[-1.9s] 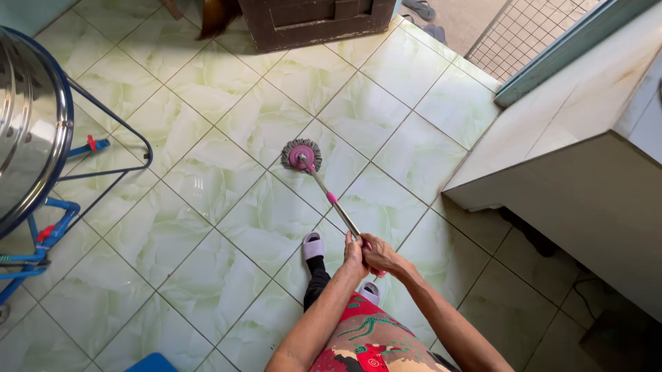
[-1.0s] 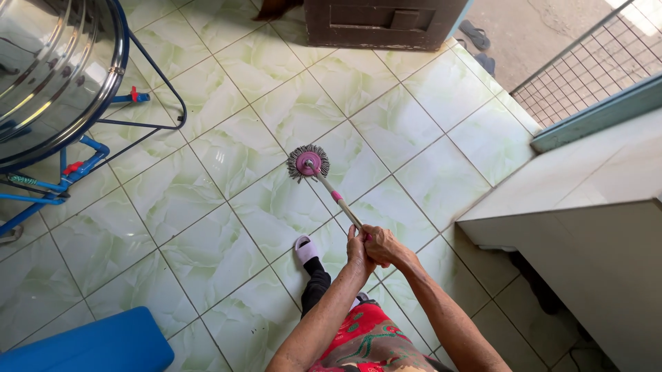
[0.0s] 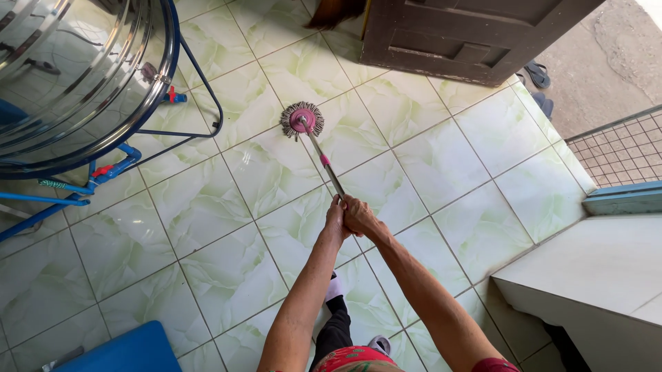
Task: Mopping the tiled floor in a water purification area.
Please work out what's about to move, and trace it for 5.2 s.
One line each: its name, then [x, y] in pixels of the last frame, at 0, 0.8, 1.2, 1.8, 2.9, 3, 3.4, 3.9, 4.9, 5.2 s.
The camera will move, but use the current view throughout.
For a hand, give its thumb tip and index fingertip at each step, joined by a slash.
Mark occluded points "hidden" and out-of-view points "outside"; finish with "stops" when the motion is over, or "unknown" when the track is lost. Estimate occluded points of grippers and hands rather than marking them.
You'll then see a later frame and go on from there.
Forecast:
pink spin mop: [325, 161] [338, 262] [324, 245] [289, 151] [333, 164] [333, 154] [350, 133] [382, 141] [407, 163] [444, 143]
left hand: [339, 196]/[352, 198] [367, 293]/[369, 290] [357, 280]/[354, 280] [313, 179]/[314, 185] [347, 211]/[347, 209] [347, 198]/[347, 202] [364, 187]/[361, 188] [379, 188]/[379, 196] [391, 218]/[389, 212] [437, 190]/[432, 194]
right hand: [345, 210]/[342, 209] [375, 309]/[373, 298] [356, 274]/[353, 275] [313, 183]/[311, 183] [343, 219]/[346, 208] [344, 205]/[347, 195] [359, 190]/[359, 183] [376, 194]/[378, 190] [381, 222]/[387, 216] [417, 202]/[424, 195]

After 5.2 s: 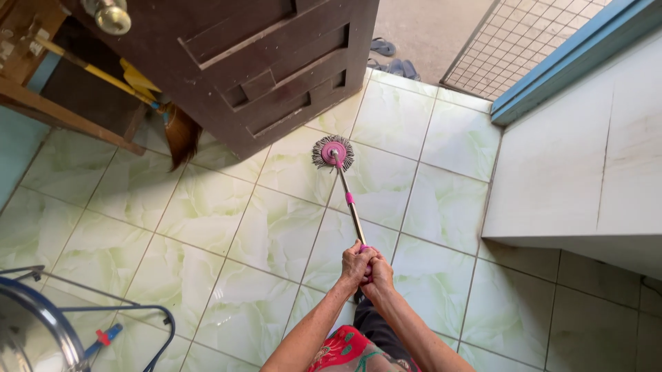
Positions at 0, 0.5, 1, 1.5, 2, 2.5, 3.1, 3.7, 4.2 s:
pink spin mop: [349, 198] [357, 144] [363, 209] [367, 177] [366, 132] [343, 198] [328, 191] [307, 205] [300, 230]
left hand: [373, 249]/[373, 251] [380, 183]/[375, 188] [372, 267]/[371, 260] [377, 224]/[375, 231] [377, 174]/[376, 172] [364, 257]/[357, 249] [346, 239]/[345, 231] [334, 252]/[328, 242] [331, 277]/[327, 273]
right hand: [369, 256]/[370, 246] [371, 194]/[372, 188] [368, 271]/[369, 260] [371, 231]/[372, 225] [374, 179]/[375, 170] [365, 258]/[364, 248] [348, 239]/[346, 230] [331, 253]/[328, 243] [332, 283]/[330, 271]

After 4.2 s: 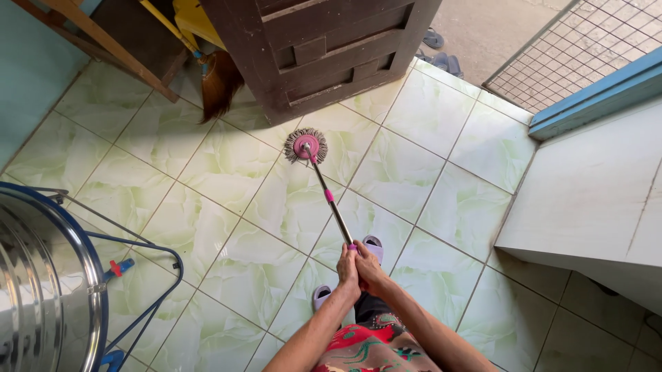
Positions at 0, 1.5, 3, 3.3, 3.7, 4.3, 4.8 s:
pink spin mop: [329, 195] [288, 220] [232, 267] [240, 283] [279, 355] outside [213, 345]
left hand: [351, 246]/[346, 243] [317, 268]/[319, 258] [275, 280]/[282, 293] [292, 311]/[300, 309] [333, 362]/[341, 368] outside [259, 338]/[268, 347]
right hand: [352, 250]/[351, 240] [319, 275]/[319, 257] [272, 290]/[268, 273] [287, 319]/[279, 299] outside/[327, 369] outside [260, 353]/[258, 355]

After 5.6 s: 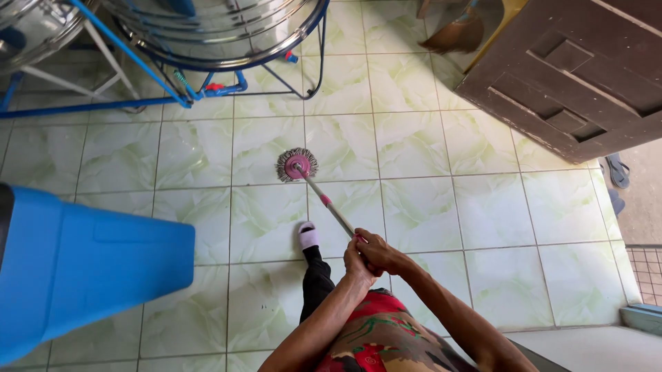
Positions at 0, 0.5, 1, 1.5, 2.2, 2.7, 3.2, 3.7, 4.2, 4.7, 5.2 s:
pink spin mop: [325, 199] [315, 188] [296, 131] [280, 174] [267, 211] [222, 152] [242, 176] [289, 246] [304, 226] [322, 240] [322, 330]
left hand: [355, 236]/[365, 238] [348, 220]/[353, 223] [318, 165]/[320, 174] [309, 218]/[315, 225] [303, 252]/[308, 259] [249, 189]/[252, 202] [268, 227]/[271, 238] [289, 312]/[292, 325] [298, 280]/[295, 292] [300, 293]/[295, 305] outside
right hand: [358, 245]/[352, 236] [349, 222]/[347, 215] [319, 163]/[316, 165] [311, 219]/[310, 210] [307, 258]/[303, 248] [249, 192]/[246, 186] [266, 229]/[268, 221] [288, 328]/[290, 315] [297, 292]/[300, 281] [301, 306]/[301, 296] outside

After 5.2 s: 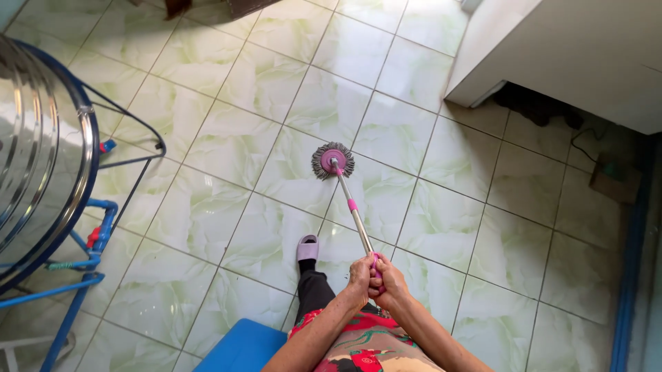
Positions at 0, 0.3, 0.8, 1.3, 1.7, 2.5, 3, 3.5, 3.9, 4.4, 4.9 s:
pink spin mop: [352, 205] [355, 180] [352, 169] [347, 157] [379, 117] [407, 71] [388, 141] [402, 141] [437, 101] [438, 111] [408, 150]
left hand: [370, 252]/[372, 264] [369, 223]/[366, 235] [356, 215]/[350, 227] [347, 200]/[336, 210] [376, 159]/[368, 167] [399, 112]/[394, 119] [373, 185]/[364, 193] [387, 183]/[379, 191] [423, 140]/[418, 149] [419, 149]/[416, 149] [385, 186]/[390, 189]
right hand: [378, 260]/[375, 254] [375, 230]/[373, 225] [359, 223]/[358, 221] [349, 207]/[347, 202] [378, 164]/[378, 159] [401, 114]/[401, 111] [372, 189]/[372, 183] [387, 188]/[386, 181] [423, 139]/[424, 136] [420, 155]/[418, 148] [384, 196]/[382, 190]

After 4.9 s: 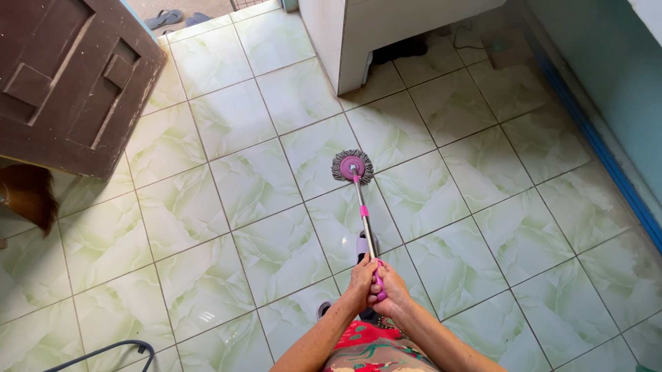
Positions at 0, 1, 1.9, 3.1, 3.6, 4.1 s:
pink spin mop: [364, 211] [368, 125] [338, 209] [366, 135] [371, 146] [377, 103]
left hand: [375, 258]/[379, 253] [376, 162]/[377, 168] [330, 255]/[336, 255] [368, 177]/[369, 173] [362, 195]/[361, 188] [368, 140]/[371, 138]
right hand: [381, 265]/[374, 261] [378, 166]/[375, 162] [338, 245]/[334, 250] [363, 170]/[362, 174] [361, 184]/[361, 188] [367, 140]/[367, 144]

